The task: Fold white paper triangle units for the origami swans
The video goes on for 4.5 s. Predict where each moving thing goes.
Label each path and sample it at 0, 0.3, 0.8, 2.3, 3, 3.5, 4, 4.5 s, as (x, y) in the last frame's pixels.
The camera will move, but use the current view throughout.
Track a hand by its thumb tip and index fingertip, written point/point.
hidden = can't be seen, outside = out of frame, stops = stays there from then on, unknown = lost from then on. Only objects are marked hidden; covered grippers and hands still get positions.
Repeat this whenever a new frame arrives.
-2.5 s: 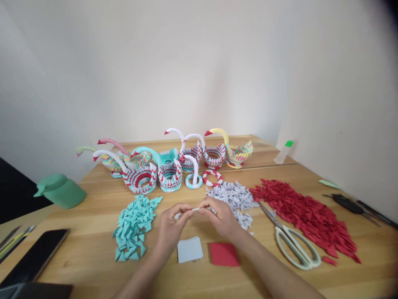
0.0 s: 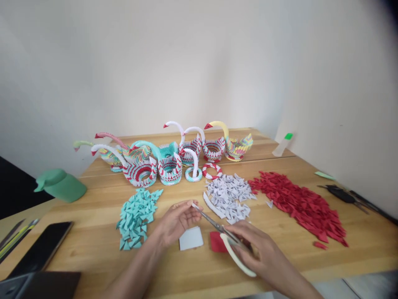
cream-handled scissors: (228, 235) (227, 233) (226, 230) (225, 233) (217, 229) (281, 219) (288, 223) (288, 223)
left hand: (192, 202)/(196, 203) (191, 201)/(196, 202) (190, 201)/(195, 201) (189, 197)/(194, 199) (187, 195)/(191, 197) (192, 199)/(194, 199) (198, 205)/(197, 208) (195, 203)/(194, 207)
right hand: (235, 245)/(223, 230) (234, 242)/(223, 228) (235, 240)/(223, 227) (230, 238)/(220, 228) (230, 241)/(217, 227) (288, 227)/(286, 217) (206, 218)/(203, 210) (204, 207)/(201, 209)

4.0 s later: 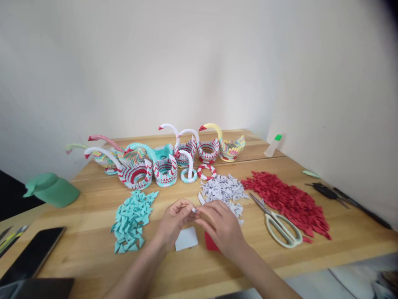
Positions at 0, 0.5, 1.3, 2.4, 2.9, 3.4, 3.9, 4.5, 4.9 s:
cream-handled scissors: (275, 219) (275, 219) (274, 219) (258, 217) (254, 218) stops
small folded white paper triangle: (194, 210) (192, 206) (182, 198) (185, 213) stops
white paper sheet: (187, 239) (187, 239) (187, 239) (187, 239) (187, 239) (181, 238) (189, 206) (189, 200) (191, 201)
left hand: (193, 206)/(192, 208) (190, 203)/(189, 208) (180, 198)/(179, 198) (181, 201)/(182, 201) (183, 201)/(181, 206) (185, 202)/(184, 212) (186, 201)/(186, 204) (190, 204)/(191, 199) (190, 203)/(190, 204)
right hand: (201, 218)/(198, 210) (199, 207)/(196, 209) (276, 221)/(269, 211) (265, 219)/(261, 213) (193, 251)/(188, 239) (188, 238)/(186, 237) (198, 200)/(191, 194) (196, 200)/(196, 202) (196, 200)/(194, 191)

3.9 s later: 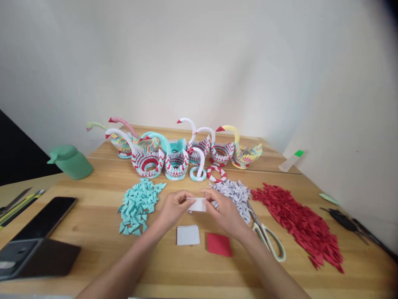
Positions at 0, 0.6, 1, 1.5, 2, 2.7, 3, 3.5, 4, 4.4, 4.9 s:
white paper sheet: (198, 204) (200, 199) (200, 200) (200, 200) (200, 200) (199, 200) (199, 200) (200, 200) (204, 195) (202, 197) (198, 199)
left hand: (197, 199)/(195, 202) (201, 203)/(201, 198) (200, 202)/(199, 203) (199, 203)/(198, 204) (198, 202)/(198, 203) (198, 202)/(196, 204) (199, 202)/(195, 207) (198, 201)/(194, 206) (192, 191)/(191, 195) (199, 199)/(196, 208) (196, 196)/(195, 204)
right hand: (208, 200)/(201, 193) (206, 200)/(206, 202) (206, 200)/(204, 191) (205, 199)/(204, 190) (205, 200)/(204, 190) (204, 200)/(202, 191) (203, 200)/(202, 191) (202, 201)/(200, 193) (206, 198)/(206, 189) (203, 199)/(203, 190) (209, 200)/(204, 193)

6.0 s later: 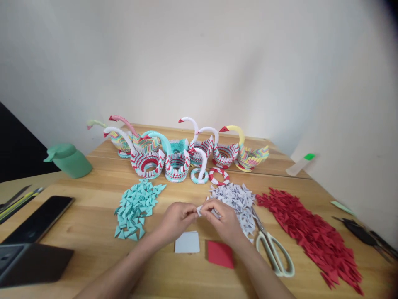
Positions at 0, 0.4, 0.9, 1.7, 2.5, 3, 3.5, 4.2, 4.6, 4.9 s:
white paper sheet: (200, 211) (202, 210) (202, 210) (202, 211) (202, 214) (200, 202) stops
left hand: (196, 215)/(194, 223) (199, 214)/(197, 224) (198, 212)/(198, 217) (199, 210)/(198, 217) (201, 211)/(199, 216) (197, 204)/(196, 205) (199, 204)/(198, 205) (198, 207)/(195, 215) (200, 209)/(198, 218) (202, 210)/(199, 215)
right hand: (203, 210)/(202, 214) (205, 209)/(201, 203) (205, 208)/(204, 207) (208, 206)/(206, 211) (207, 208)/(206, 214) (208, 208)/(203, 200) (208, 210)/(200, 212) (205, 207)/(205, 209) (205, 206)/(207, 208) (205, 206)/(204, 199)

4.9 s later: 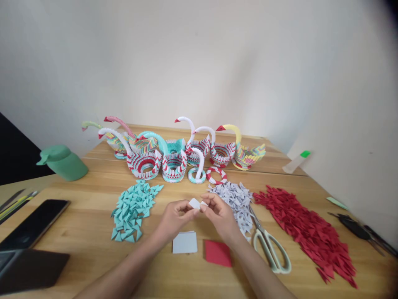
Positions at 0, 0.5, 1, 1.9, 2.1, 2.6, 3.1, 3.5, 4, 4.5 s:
white paper sheet: (196, 204) (196, 201) (197, 208) (193, 213) (193, 213) (193, 212) (195, 214) stops
right hand: (202, 205)/(201, 198) (199, 207)/(197, 199) (199, 209)/(197, 207) (203, 209)/(197, 211) (204, 210)/(196, 212) (204, 210)/(196, 212) (200, 206)/(199, 215) (200, 207)/(200, 215) (200, 208)/(197, 213) (201, 205)/(202, 212)

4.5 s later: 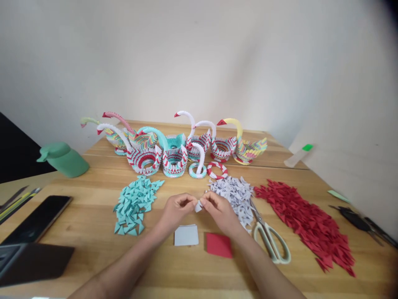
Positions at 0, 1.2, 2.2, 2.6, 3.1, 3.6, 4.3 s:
left hand: (198, 203)/(196, 208) (202, 205)/(200, 211) (195, 195)/(198, 203) (196, 198)/(195, 203) (198, 200)/(195, 206) (196, 198)/(193, 205) (200, 202)/(196, 207)
right hand: (202, 199)/(203, 206) (204, 198)/(205, 206) (206, 200)/(203, 200) (206, 195)/(200, 195) (202, 200)/(201, 207) (205, 201)/(201, 201) (203, 203)/(201, 207)

